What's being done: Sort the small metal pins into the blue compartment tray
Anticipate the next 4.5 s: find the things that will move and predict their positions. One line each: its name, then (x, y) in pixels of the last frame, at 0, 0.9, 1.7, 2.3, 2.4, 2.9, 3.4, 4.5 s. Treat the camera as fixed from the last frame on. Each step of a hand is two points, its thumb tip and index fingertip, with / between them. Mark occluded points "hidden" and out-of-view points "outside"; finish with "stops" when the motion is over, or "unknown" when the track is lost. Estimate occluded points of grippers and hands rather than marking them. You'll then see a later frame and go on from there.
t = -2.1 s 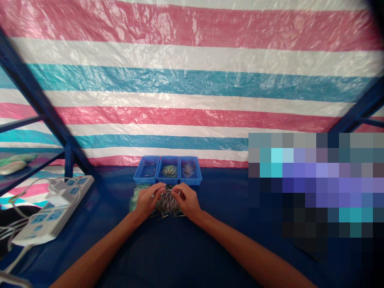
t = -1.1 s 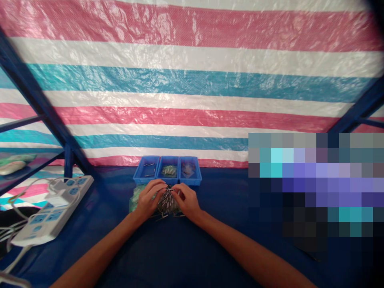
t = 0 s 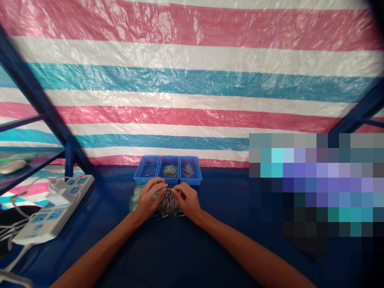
right hand: (174, 191)/(173, 193) (174, 191)/(172, 190) (175, 190)/(174, 192) (176, 190)/(175, 185) (176, 191)/(174, 189) (176, 190)/(174, 192) stops

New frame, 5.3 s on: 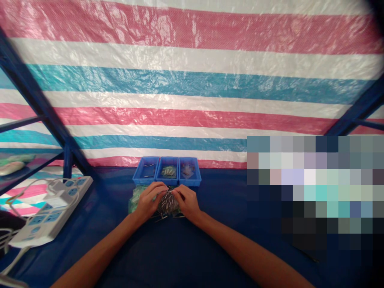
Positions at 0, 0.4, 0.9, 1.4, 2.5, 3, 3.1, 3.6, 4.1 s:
small metal pin: (170, 190) (169, 189) (170, 188) (169, 189) (161, 189) (167, 189) (167, 189) (167, 193) (169, 189)

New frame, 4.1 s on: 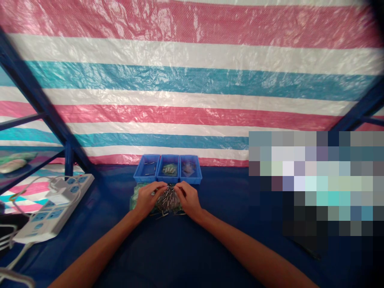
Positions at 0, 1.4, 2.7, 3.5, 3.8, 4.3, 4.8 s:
left hand: (165, 188)/(166, 186) (154, 188)/(158, 185) (163, 188)/(169, 186) (163, 188)/(167, 186) stops

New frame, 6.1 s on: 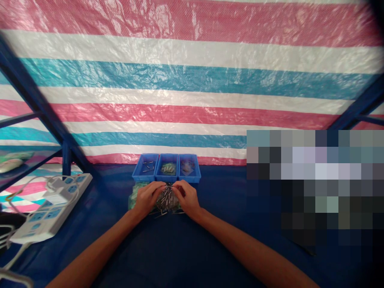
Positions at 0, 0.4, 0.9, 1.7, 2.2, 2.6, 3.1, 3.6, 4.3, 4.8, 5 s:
small metal pin: (181, 213) (181, 213) (181, 213) (181, 213) (181, 213) (181, 213) (181, 213) (181, 213) (181, 213) (176, 201) (175, 197)
left hand: (163, 189)/(166, 187) (164, 190)/(166, 186) (166, 190)/(166, 188) (163, 188)/(164, 187) (164, 190)/(167, 189) (162, 187)/(164, 187) (162, 188)/(163, 190) (159, 187)/(162, 185) (154, 178)/(156, 176) (158, 183)/(161, 182) (158, 183)/(160, 182)
right hand: (174, 189)/(173, 188) (175, 187)/(173, 190) (175, 187)/(174, 190) (174, 188)/(172, 191) (175, 188)/(173, 192) (172, 190)/(172, 187) (172, 190)/(171, 191) (176, 188)/(173, 192) (176, 199)/(175, 201) (183, 215)/(181, 214) (183, 216)/(182, 215)

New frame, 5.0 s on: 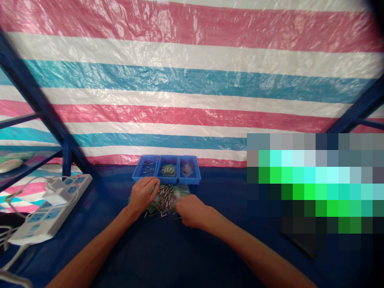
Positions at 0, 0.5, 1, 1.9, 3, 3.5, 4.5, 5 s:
small metal pin: (175, 198) (171, 188) (171, 187) (168, 186) (170, 186) (164, 185) (168, 187) (166, 189)
left hand: (158, 184)/(160, 183) (156, 183)/(160, 180) (157, 185)/(161, 181) (163, 188)/(165, 187) (163, 190)/(166, 188) (159, 186)/(160, 188) (164, 187)/(162, 189) (165, 188)/(161, 191)
right hand: (183, 217)/(182, 217) (172, 190)/(171, 189) (173, 190)/(171, 191) (174, 189)/(172, 188) (176, 187)/(174, 189) (176, 186)/(172, 189) (174, 189)/(171, 189) (170, 194)/(167, 194)

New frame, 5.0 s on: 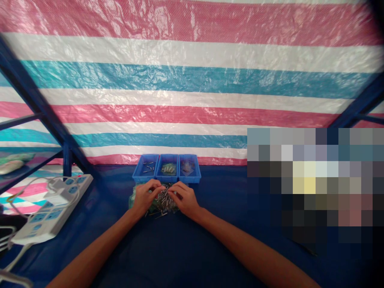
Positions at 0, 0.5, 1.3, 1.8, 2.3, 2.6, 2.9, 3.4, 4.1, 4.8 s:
left hand: (164, 187)/(161, 190) (163, 186)/(163, 184) (163, 188)/(164, 182) (162, 187)/(163, 183) (162, 187)/(163, 184) (163, 189)/(165, 184) (163, 188)/(165, 185) (162, 188)/(164, 184) (165, 190)/(166, 189) (159, 183)/(158, 189)
right hand: (170, 193)/(167, 193) (176, 187)/(173, 189) (176, 187)/(173, 190) (175, 188)/(172, 182) (175, 188)/(172, 189) (175, 187)/(173, 191) (175, 188)/(172, 189) (174, 188)/(172, 190) (174, 188)/(172, 187) (174, 189)/(173, 194)

